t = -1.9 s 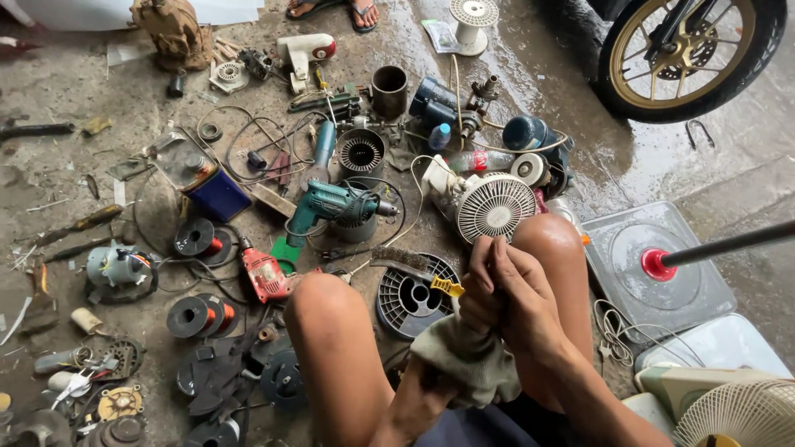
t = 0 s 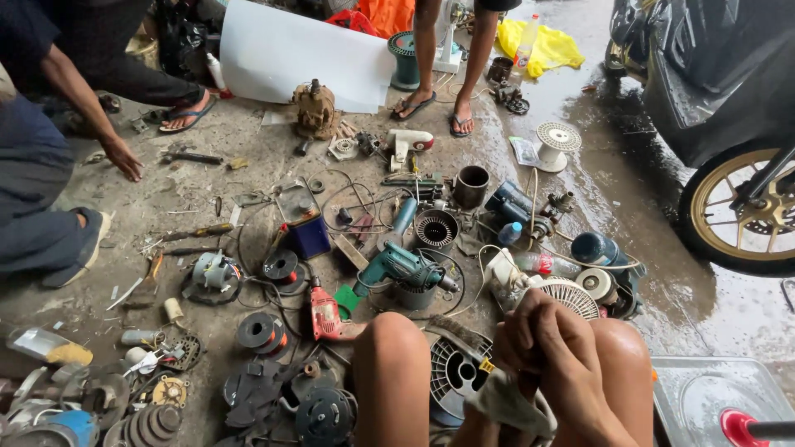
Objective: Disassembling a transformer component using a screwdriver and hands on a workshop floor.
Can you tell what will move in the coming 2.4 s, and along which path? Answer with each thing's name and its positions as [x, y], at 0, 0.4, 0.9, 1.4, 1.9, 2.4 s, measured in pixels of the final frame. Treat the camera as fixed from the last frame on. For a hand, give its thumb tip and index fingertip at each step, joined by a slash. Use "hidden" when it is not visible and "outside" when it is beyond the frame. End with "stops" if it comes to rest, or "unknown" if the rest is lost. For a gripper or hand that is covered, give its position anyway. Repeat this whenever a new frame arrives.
grey-green cloth rag: hidden [478, 392] [495, 417] [431, 357] [414, 353] [328, 330]
orange-handled screwdriver: hidden hidden hidden [406, 334] [439, 372] [452, 403]
right hand: [548, 307]/[530, 339] [520, 300]/[509, 351] [481, 335]/[466, 380] [472, 392]/[474, 377] [468, 418]/[455, 389] [505, 439]/[497, 422]

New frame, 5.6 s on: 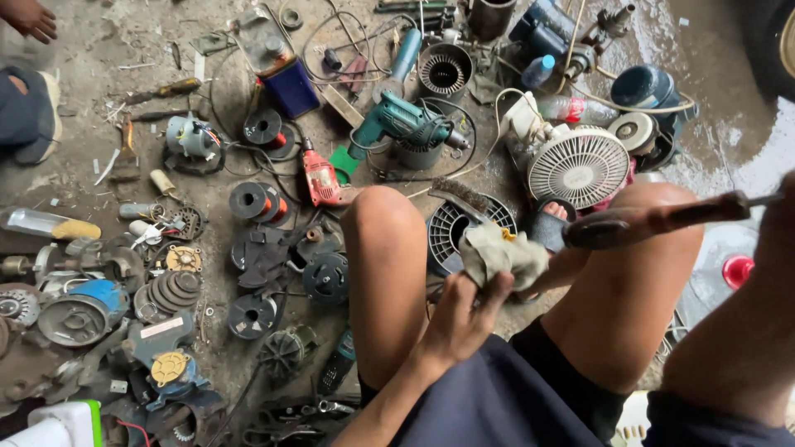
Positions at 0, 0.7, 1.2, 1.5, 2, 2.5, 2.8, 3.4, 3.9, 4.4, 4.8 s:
grey-green cloth rag: [502, 256] [500, 257] [506, 245] [469, 227] [469, 197] [522, 246] [519, 246] [541, 282] [474, 164] [518, 201] [573, 220]
orange-handled screwdriver: hidden [568, 215] [528, 209] [525, 234] [451, 194] [533, 269] [487, 251] [504, 307] [462, 238] hidden hidden
left hand: [509, 279]/[521, 282] [506, 306]/[508, 297] [541, 264]/[512, 255] [511, 301]/[480, 265] [465, 250]/[445, 212] [491, 316]/[491, 257] [452, 281]/[460, 255] [502, 325]/[492, 300] [490, 253]/[478, 249] [506, 283]/[496, 263] [522, 292]/[517, 283]

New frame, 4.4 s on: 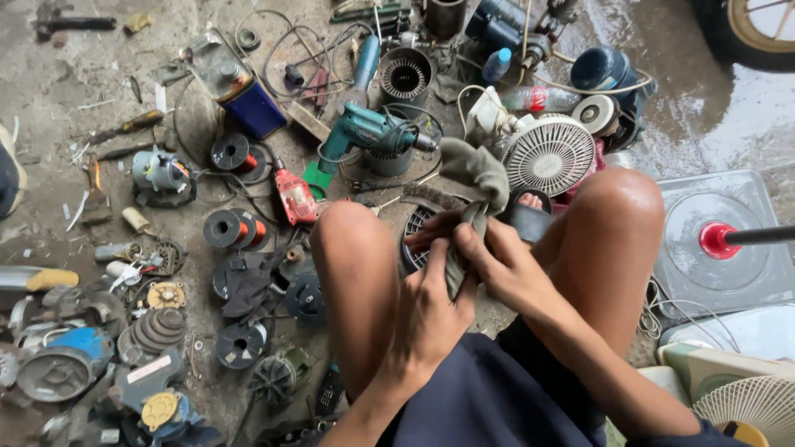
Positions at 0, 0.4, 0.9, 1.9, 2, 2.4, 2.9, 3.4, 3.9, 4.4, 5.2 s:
grey-green cloth rag: [473, 189] [528, 202] [530, 204] [538, 223] [539, 229] [503, 213] [492, 202] [680, 109] [473, 237] [531, 213] [469, 265]
orange-handled screwdriver: hidden hidden hidden hidden hidden hidden hidden [486, 258] [462, 216] [516, 285] [422, 272]
left hand: [473, 272]/[461, 253] [485, 281]/[482, 271] [481, 287]/[452, 267] [515, 314]/[519, 285] [511, 313]/[510, 288] [513, 310]/[490, 286] [508, 307]/[516, 288] [478, 305]/[484, 303] [446, 274]/[461, 236] [527, 316]/[517, 298] [470, 314]/[450, 300]
right hand: [452, 234]/[422, 231] [515, 220]/[472, 242] [511, 247]/[454, 219] [608, 186]/[512, 179] [597, 182]/[517, 156] [535, 207]/[502, 228] [538, 189]/[506, 217] [776, 76]/[698, 47] [484, 248]/[451, 208] [571, 169]/[541, 187] [468, 270]/[469, 300]

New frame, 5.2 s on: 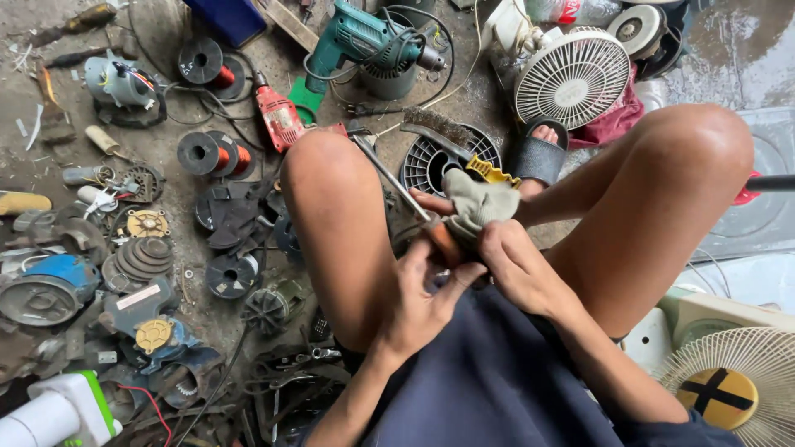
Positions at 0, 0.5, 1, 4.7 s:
grey-green cloth rag: [478, 207] [460, 272] [371, 150] [371, 150]
orange-handled screwdriver: [426, 220] [192, 233] [284, 216] [407, 115]
left hand: [481, 271]/[458, 252] [232, 241]/[228, 255] [321, 250]/[316, 258] [435, 238]/[421, 237]
right hand: [480, 216]/[477, 249] [484, 259]/[505, 242] [483, 188]/[513, 141] [686, 27]/[657, 56]

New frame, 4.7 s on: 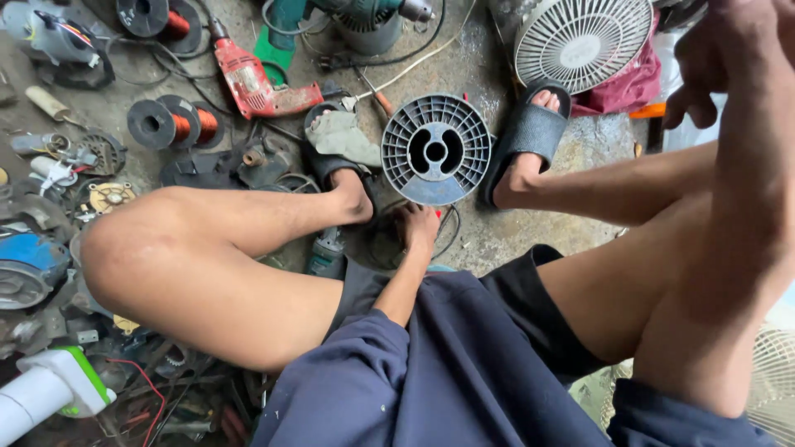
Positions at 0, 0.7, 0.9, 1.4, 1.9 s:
metal transformer core: [416, 223] [421, 232] [422, 234] [435, 133] [437, 130]
left hand: [435, 212]/[421, 210] [426, 250]/[413, 212] [429, 254]/[411, 215] [444, 160]/[426, 103] [447, 155]/[417, 111]
right hand: outside/[687, 21] outside outside outside outside

